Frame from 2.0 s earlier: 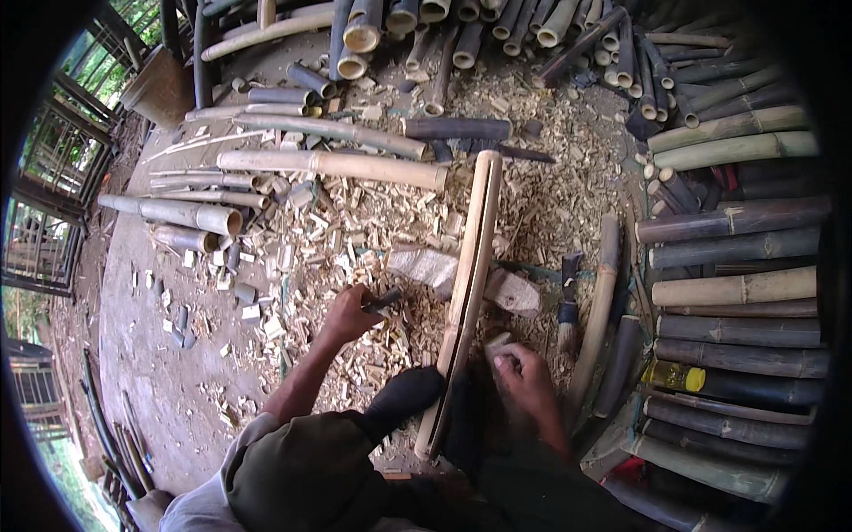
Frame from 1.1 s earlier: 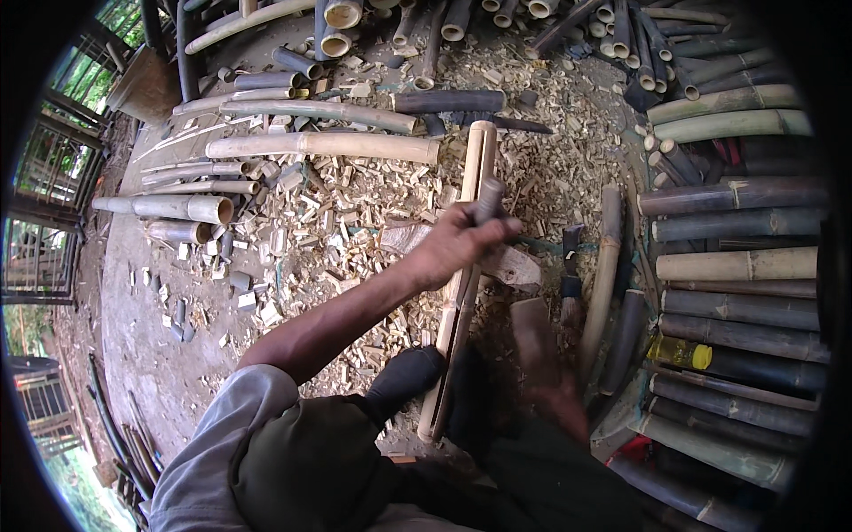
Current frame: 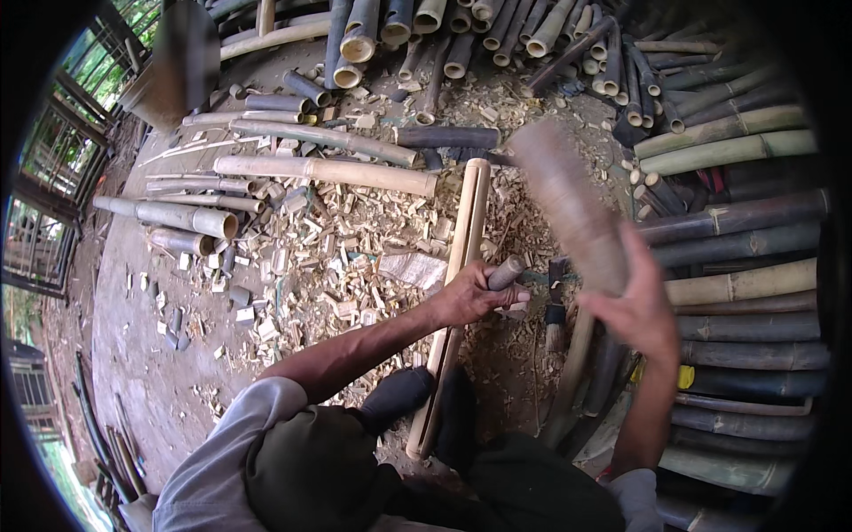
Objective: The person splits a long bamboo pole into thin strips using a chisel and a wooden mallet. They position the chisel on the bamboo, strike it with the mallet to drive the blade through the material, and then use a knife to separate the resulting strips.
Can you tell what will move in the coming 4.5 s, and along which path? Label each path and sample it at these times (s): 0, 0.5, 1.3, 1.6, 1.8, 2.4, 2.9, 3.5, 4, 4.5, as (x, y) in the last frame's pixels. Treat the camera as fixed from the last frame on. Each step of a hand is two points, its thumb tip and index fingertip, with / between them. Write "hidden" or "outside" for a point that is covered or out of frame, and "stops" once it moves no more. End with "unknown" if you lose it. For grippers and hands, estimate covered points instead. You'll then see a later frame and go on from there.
wooden-handled chisel: (486, 290) (482, 325) (473, 301) (462, 288) (461, 291) (457, 288) (462, 288) (465, 400) (421, 278) (433, 284)
wooden club mallet: (572, 213) (539, 228) (585, 238) (592, 193) (514, 210) (606, 111) (589, 126) (570, 179) (540, 210) (527, 213)
left hand: (529, 299)/(512, 305) (505, 344)/(500, 337) (507, 308)/(499, 311) (495, 295)/(488, 293) (492, 301)/(482, 294) (484, 301)/(481, 296) (482, 307)/(489, 300) (462, 415)/(472, 413) (446, 261)/(448, 265) (465, 268)/(457, 287)
right hand: (587, 293)/(613, 212) (552, 302)/(571, 222) (575, 312)/(603, 243) (565, 282)/(593, 205) (560, 273)/(558, 190) (576, 225)/(601, 137) (544, 261)/(573, 159) (564, 251)/(587, 177) (543, 284)/(562, 207) (538, 298)/(563, 209)

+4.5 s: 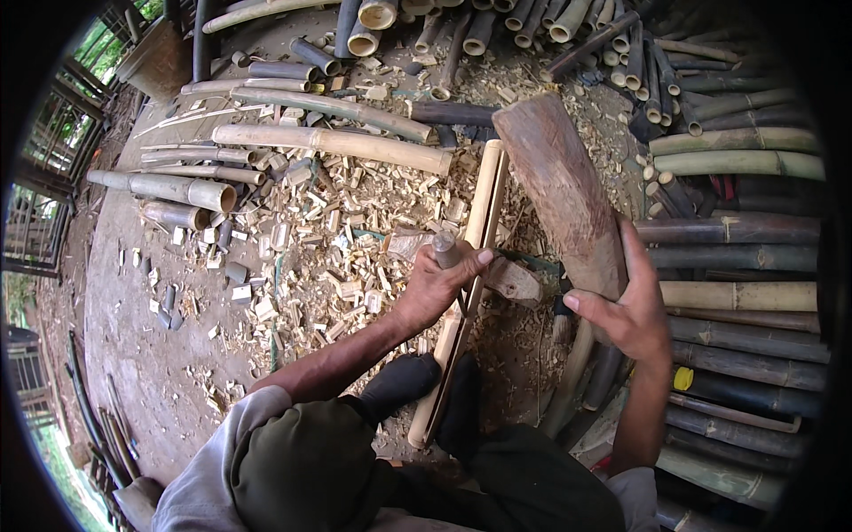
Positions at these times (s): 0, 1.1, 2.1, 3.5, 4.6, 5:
wooden-handled chisel: (453, 270) (471, 265) (469, 275) (473, 309) (494, 290) (530, 348)
wooden club mallet: (566, 206) (663, 120) (493, 206) (503, 253) (569, 201) (625, 235)
left hand: (488, 255)/(477, 274) (511, 261)/(501, 280) (499, 274)/(496, 284) (503, 318)/(501, 310) (513, 302)/(513, 305) (525, 371)/(556, 344)
right hand: (572, 297)/(601, 206) (622, 225)/(635, 117) (526, 288)/(538, 198) (554, 322)/(556, 234) (569, 333)/(596, 233) (613, 323)/(645, 252)

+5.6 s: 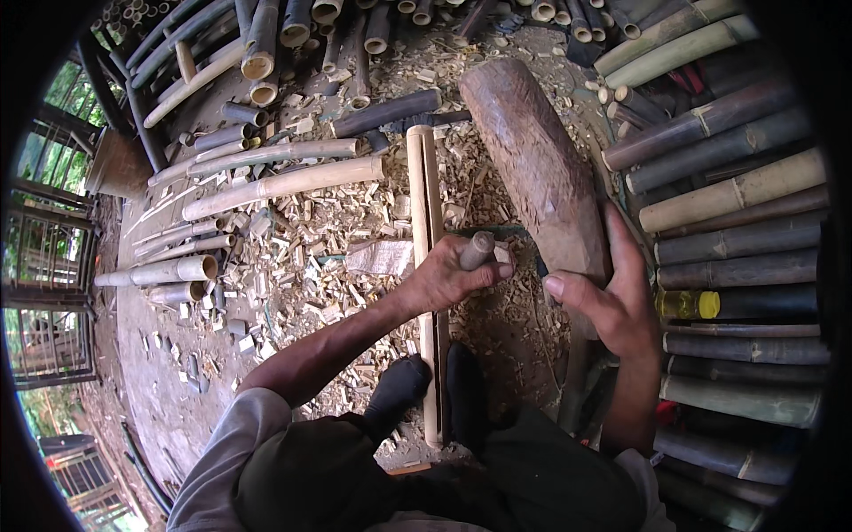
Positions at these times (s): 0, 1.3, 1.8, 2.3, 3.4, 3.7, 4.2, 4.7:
wooden-handled chisel: (465, 266) (459, 347) (324, 250) (302, 269) stops
wooden club mallet: (542, 180) (518, 237) (481, 351) stops
curved-blade knife: hidden hidden (544, 254) (559, 274) (462, 335) (459, 300) (461, 263) (471, 236)
left hand: (503, 270)/(495, 275) (485, 355)/(492, 341) (332, 253)/(310, 232) (446, 331)/(435, 316) (443, 330)/(431, 325) (444, 332)/(430, 327) stops
right hand: (557, 276)/(576, 195) (519, 320)/(547, 257) (550, 321)/(568, 300) (560, 264)/(558, 258) (465, 316)/(450, 311) (460, 277)/(447, 278) (462, 243)/(447, 242) (465, 211)/(451, 211)

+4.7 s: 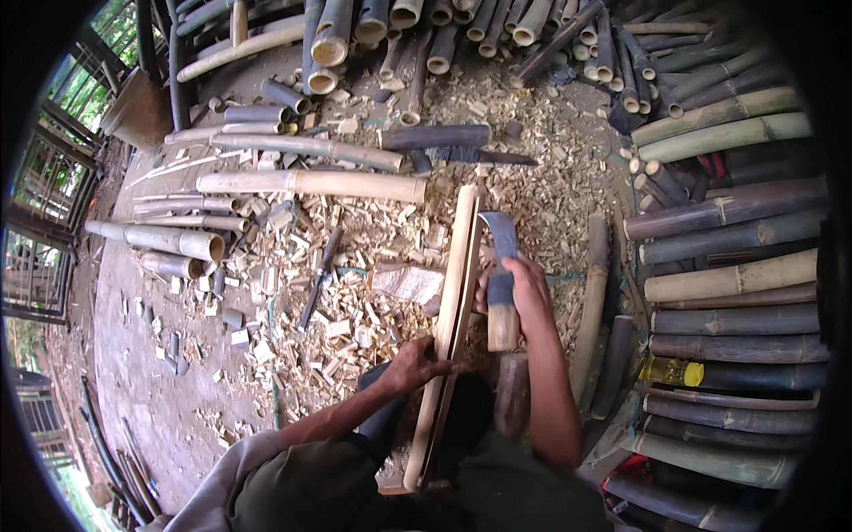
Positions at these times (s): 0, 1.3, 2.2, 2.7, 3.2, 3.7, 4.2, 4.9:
curved-blade knife: (502, 281) (478, 366) (493, 336) (479, 372) (479, 323) (499, 329) (475, 363) (477, 312)
left hand: (452, 370)/(437, 353) (462, 360)/(438, 345) (459, 367)/(442, 343) (463, 363)/(432, 344) (457, 363)/(433, 345) (453, 365)/(452, 344) (453, 363)/(451, 346) (454, 365)/(449, 351)
right hand: (504, 257)/(488, 252) (469, 343)/(478, 322) (500, 315)/(490, 296) (487, 353)/(476, 344) (483, 299)/(475, 295) (504, 307)/(490, 295) (471, 354)/(473, 342) (473, 292)/(472, 284)

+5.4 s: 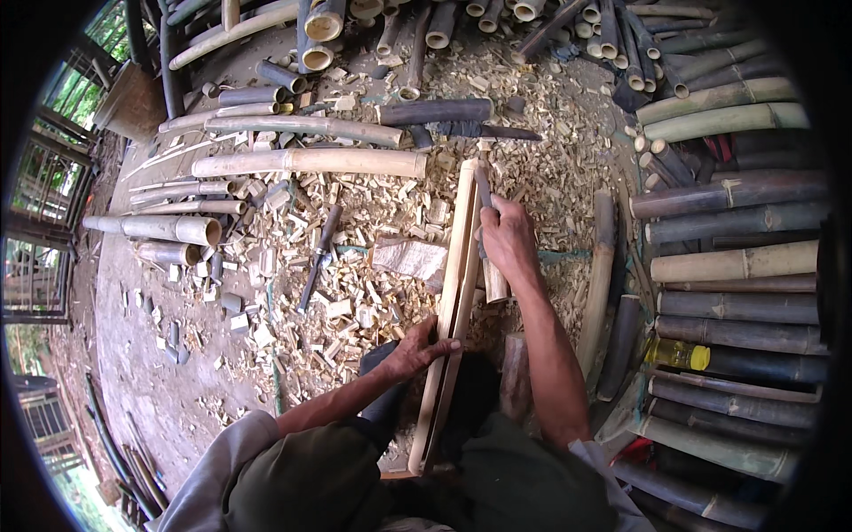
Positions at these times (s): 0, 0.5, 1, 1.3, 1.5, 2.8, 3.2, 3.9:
pale slotted bamboo pole: (453, 314) (462, 275) (462, 273) (461, 274) (463, 271) (465, 275) (464, 278) (463, 282)
curved-blade knife: (490, 234) (494, 360) (485, 365) (482, 361) (486, 357) (504, 265) (527, 210) (487, 358)
left hand: (459, 347)/(449, 331) (457, 328)/(445, 303) (461, 327)/(449, 310) (461, 326)/(451, 309) (467, 322)/(455, 306) (463, 336)/(448, 322) (461, 338)/(455, 314) (466, 335)/(450, 312)
right hand: (487, 212)/(483, 215) (500, 339)/(488, 338) (493, 346)/(478, 338) (489, 338)/(476, 336) (492, 336)/(479, 334) (510, 241)/(500, 237) (529, 187)/(513, 183) (485, 365)/(486, 335)

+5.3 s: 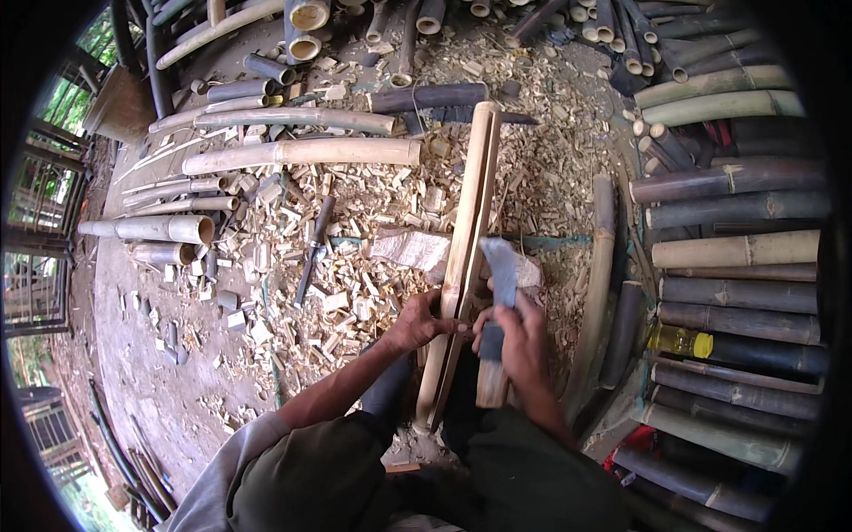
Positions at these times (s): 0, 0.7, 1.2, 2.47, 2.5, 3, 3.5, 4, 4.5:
pale slotted bamboo pole: (463, 266) (458, 268) (458, 267) (450, 202) (445, 184) (406, 198) (456, 262) (461, 274) (458, 275)
curved-blade knife: (497, 326) (480, 334) (502, 239) (590, 292) (597, 294) (587, 326) (545, 318) (488, 357) (482, 362)
left hand: (462, 327)/(457, 299) (468, 319)/(439, 309) (469, 327)/(445, 306) (479, 215)/(459, 194) (475, 190)/(455, 168) (391, 167)/(411, 164) (462, 269)/(475, 263) (455, 340)/(436, 321) (457, 341)/(440, 331)
right hand: (502, 302)/(490, 298) (487, 315)/(476, 318) (509, 218)/(500, 210) (606, 272)/(589, 269) (613, 275)/(595, 272) (600, 310)/(584, 310) (556, 299)/(542, 272) (493, 340)/(480, 326) (486, 343)/(475, 341)

